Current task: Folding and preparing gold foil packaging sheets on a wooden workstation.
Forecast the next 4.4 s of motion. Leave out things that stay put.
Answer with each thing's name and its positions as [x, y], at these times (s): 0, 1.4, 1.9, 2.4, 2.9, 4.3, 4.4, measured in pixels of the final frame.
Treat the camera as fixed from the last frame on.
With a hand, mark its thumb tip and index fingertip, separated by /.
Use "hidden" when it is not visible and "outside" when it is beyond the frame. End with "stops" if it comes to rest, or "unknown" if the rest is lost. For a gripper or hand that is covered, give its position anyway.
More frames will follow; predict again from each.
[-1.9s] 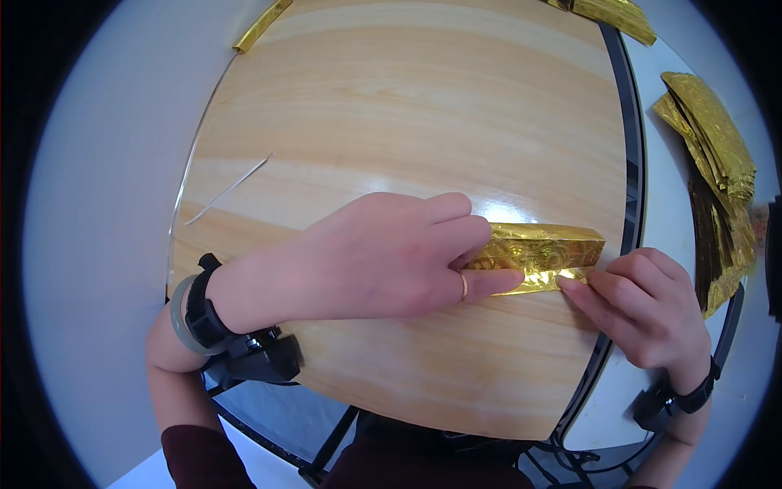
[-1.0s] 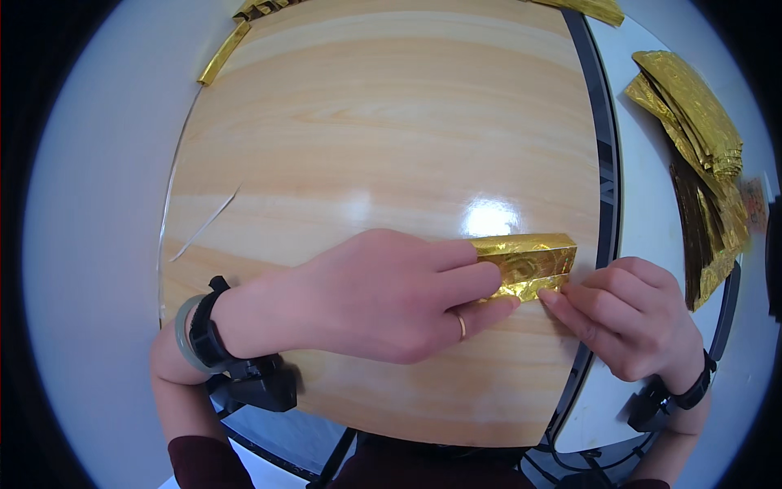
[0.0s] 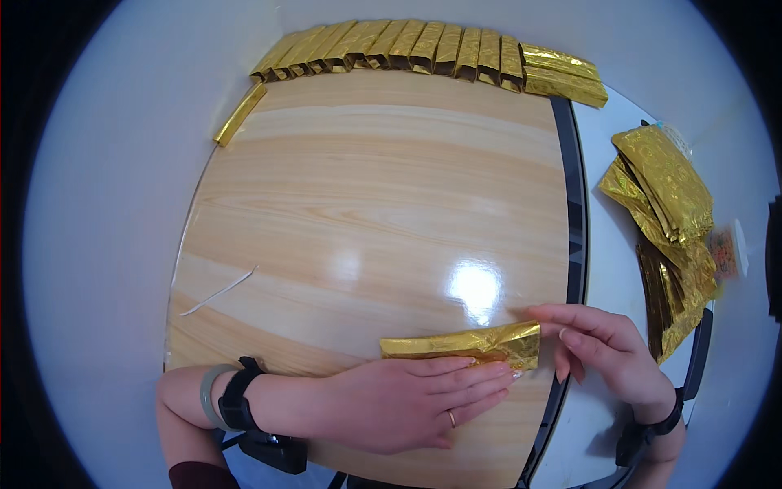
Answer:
gold foil sheet: [464, 351] [466, 352] [464, 353] [465, 357] [457, 353] [481, 335] [481, 336]
left hand: [445, 448]/[499, 393] [457, 454]/[507, 396] [454, 445]/[500, 400] [455, 444]/[481, 348] [443, 435]/[450, 334] [453, 372]/[511, 347] [453, 372]/[509, 347]
right hand: [560, 337]/[531, 319] [511, 425]/[492, 359] [498, 438]/[494, 333] [498, 437]/[501, 318] [458, 450]/[470, 326] [540, 352]/[543, 324] [540, 353]/[540, 325]

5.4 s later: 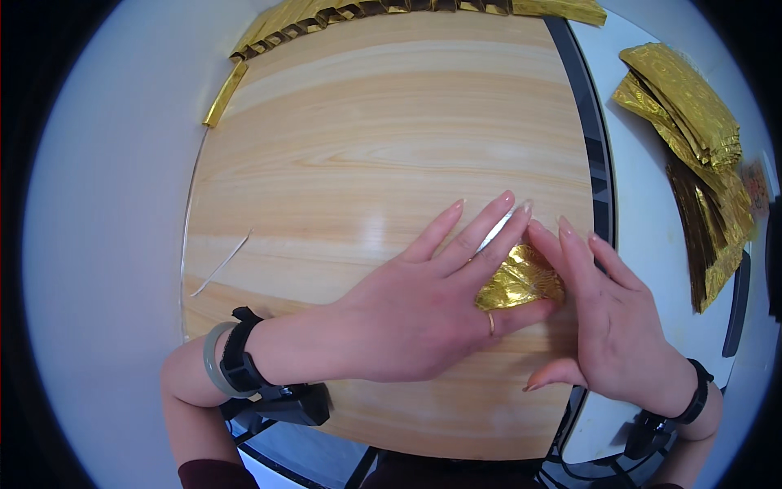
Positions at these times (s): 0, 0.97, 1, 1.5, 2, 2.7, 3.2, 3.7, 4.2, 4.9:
gold foil sheet: [499, 279] [474, 291] [472, 290] [474, 287] [466, 253] [476, 225] [465, 223] [469, 234] [469, 240] [467, 257]
left hand: [486, 330]/[541, 308] [402, 393]/[450, 323] [399, 393]/[447, 324] [400, 393]/[450, 326] [471, 222]/[511, 143] [466, 178]/[453, 108] [391, 203]/[405, 141] [415, 242]/[429, 212] [419, 205]/[421, 207] [411, 311]/[409, 297]
right hand: [521, 400]/[559, 225] [531, 400]/[545, 260] [530, 401]/[546, 260] [518, 403]/[518, 264] [503, 375]/[535, 233] [505, 355]/[534, 209] [510, 297]/[526, 209] [555, 258]/[574, 235] [550, 295]/[549, 279] [560, 290]/[551, 273]

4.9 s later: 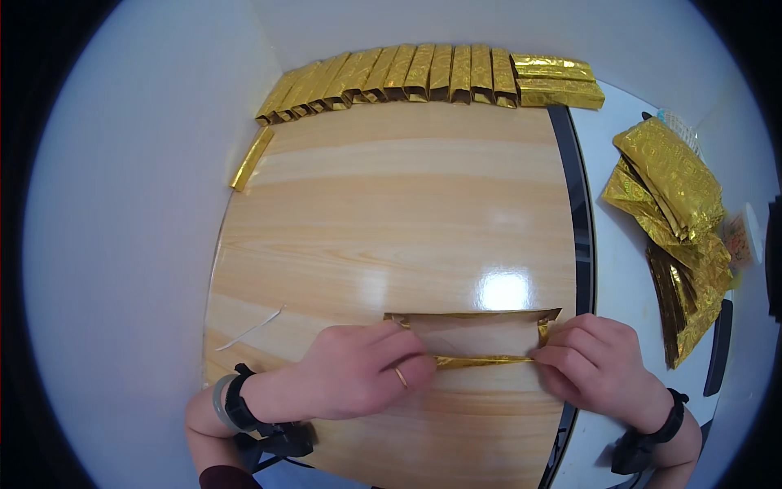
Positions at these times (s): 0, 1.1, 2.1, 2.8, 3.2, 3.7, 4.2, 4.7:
gold foil sheet: [472, 339] [482, 322] [484, 331] [487, 330] [490, 333] [482, 325] [483, 313] [481, 308]
left hand: [424, 380]/[424, 370] [420, 358]/[418, 346] [425, 364]/[421, 348] [418, 364]/[422, 350] [415, 375]/[470, 361] [394, 372]/[446, 359] [417, 367]/[467, 346] [433, 362]/[429, 347]
right hand: [547, 361]/[539, 350] [550, 345]/[548, 330] [555, 344]/[559, 327] [552, 351]/[534, 324] [542, 370]/[517, 343] [549, 379]/[533, 338] [534, 378]/[516, 337] [523, 374]/[495, 331]

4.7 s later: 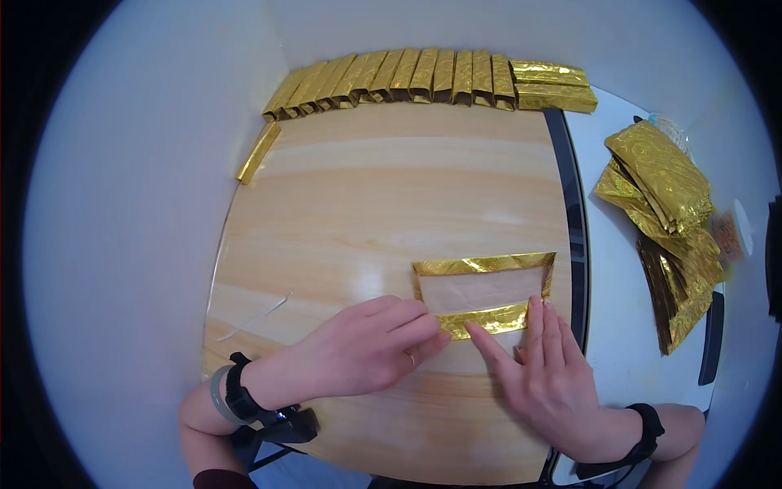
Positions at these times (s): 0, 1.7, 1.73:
gold foil sheet: [481, 295] [503, 322] [499, 325]
left hand: [435, 348]/[432, 332] [467, 367]/[478, 292] [463, 367]/[480, 291]
right hand: [523, 360]/[495, 317] [529, 407]/[500, 379] [546, 389]/[519, 356]

